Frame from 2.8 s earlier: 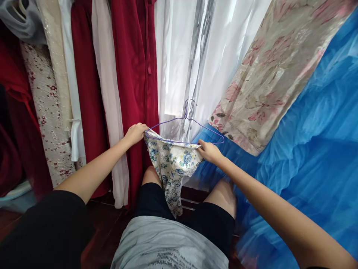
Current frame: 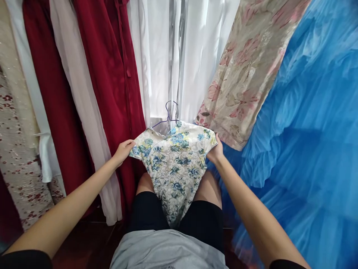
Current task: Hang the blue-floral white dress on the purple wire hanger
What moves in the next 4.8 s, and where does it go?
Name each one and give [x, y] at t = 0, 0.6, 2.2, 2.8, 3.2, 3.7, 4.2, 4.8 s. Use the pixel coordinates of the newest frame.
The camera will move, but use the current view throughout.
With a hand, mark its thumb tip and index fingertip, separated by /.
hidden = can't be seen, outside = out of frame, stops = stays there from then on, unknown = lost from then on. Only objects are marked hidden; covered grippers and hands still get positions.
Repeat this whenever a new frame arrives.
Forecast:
blue-floral white dress: [175, 163] [174, 158] [183, 161] [175, 168] [173, 166] [180, 162] [176, 166] [179, 167]
purple wire hanger: [169, 127] [158, 124] [196, 122] [176, 132] stops
left hand: [137, 142]/[138, 143] [143, 137]/[146, 135] [156, 132]/[161, 139] [161, 169]/[159, 164] [163, 180]/[161, 176] [171, 183]/[170, 181] [180, 193]/[183, 195] [174, 146]/[176, 140]
right hand: [210, 129]/[199, 134] [197, 103]/[194, 115] [224, 136]/[220, 139] [209, 132]/[208, 133] [169, 173]/[169, 186] [176, 180]/[175, 189] [180, 157]/[180, 164] [183, 134]/[183, 139]

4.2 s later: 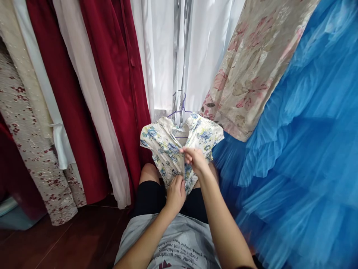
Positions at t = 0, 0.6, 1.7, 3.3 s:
blue-floral white dress: [179, 155] [182, 156] [190, 164] [172, 161]
left hand: [183, 180]/[185, 183] [177, 136]/[179, 130] [171, 139]/[172, 141] [166, 130]/[161, 130]
right hand: [183, 146]/[183, 153] [186, 124]/[186, 129] [198, 159]/[199, 160] [198, 143]/[194, 142]

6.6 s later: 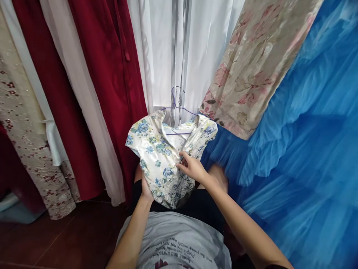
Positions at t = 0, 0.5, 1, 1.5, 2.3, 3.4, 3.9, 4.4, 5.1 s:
blue-floral white dress: [168, 158] [171, 155] [174, 152] [175, 156] [172, 145] [178, 178] [204, 159] [176, 164] [177, 153]
purple wire hanger: [179, 120] [179, 120] [179, 120] [179, 120] [179, 120] [179, 120] [179, 120] [167, 119] [171, 116]
left hand: [149, 163]/[160, 158] [164, 172]/[158, 164] [179, 174]/[180, 175] [172, 147]/[175, 139] [131, 120]/[135, 122] [187, 164]/[188, 165] [186, 167]/[180, 169] [161, 150]/[156, 148] [141, 130]/[141, 133]
right hand: [177, 165]/[177, 157] [180, 167]/[180, 168] [186, 130]/[177, 128] [180, 119]/[181, 114] [178, 135]/[177, 129] [187, 153]/[186, 156] [221, 123]/[224, 124] [193, 122]/[194, 124] [194, 117]/[191, 120]

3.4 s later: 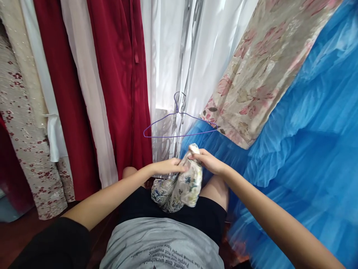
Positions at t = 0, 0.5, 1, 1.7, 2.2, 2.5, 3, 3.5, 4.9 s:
blue-floral white dress: [179, 183] [204, 165] [178, 169] [178, 157] [172, 159] [175, 155] [127, 183] [176, 150] [177, 156]
purple wire hanger: [179, 125] [179, 125] [173, 124] [174, 120] [176, 120] [177, 111] [140, 134] [199, 111] [185, 124]
left hand: [188, 169]/[189, 171] [188, 172]/[182, 173] [165, 153]/[160, 152] [143, 132]/[143, 134] [152, 111]/[148, 111] [157, 114]/[151, 117] [161, 103]/[164, 123] [150, 122]/[159, 128] [174, 177]/[168, 166]
right hand: [189, 158]/[188, 161] [222, 131]/[225, 132] [196, 128]/[196, 130] [196, 123]/[194, 126] [201, 131]/[206, 135] unknown

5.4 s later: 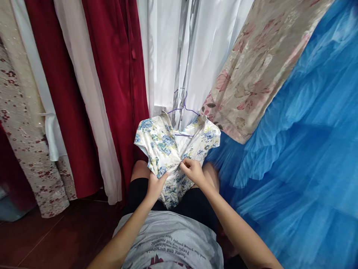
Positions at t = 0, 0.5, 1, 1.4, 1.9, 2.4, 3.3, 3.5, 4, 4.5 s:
blue-floral white dress: [175, 153] [180, 154] [178, 153] [179, 156] [179, 145] [188, 152] [198, 187] [198, 187] [175, 173] [172, 158]
left hand: [168, 172]/[162, 163] [181, 167]/[181, 168] [179, 182]/[185, 178] [179, 132]/[181, 123] [148, 103]/[149, 107] [163, 145]/[163, 147] [202, 167]/[192, 178] [187, 172]/[175, 175] [148, 144]/[148, 144] [146, 124]/[145, 127]
right hand: [182, 164]/[184, 169] [183, 164]/[184, 169] [188, 121]/[190, 121] [190, 124]/[188, 126] [185, 139]/[189, 144] [204, 154]/[205, 161] [201, 173]/[200, 172] [210, 173]/[207, 172] [204, 158]/[199, 141] [197, 141]/[191, 136]

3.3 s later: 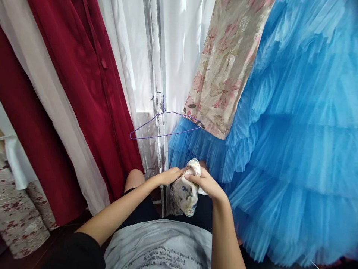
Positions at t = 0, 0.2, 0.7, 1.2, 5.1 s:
blue-floral white dress: [185, 191] [185, 191] [162, 180] [159, 165] hidden
left hand: [187, 170]/[179, 182] [174, 177]/[163, 182] [132, 155]/[132, 154] [128, 134]/[127, 137] unknown
right hand: [185, 177]/[184, 176] [193, 175]/[191, 174] [189, 161]/[182, 144] [182, 144]/[176, 140] [199, 187]/[190, 189]

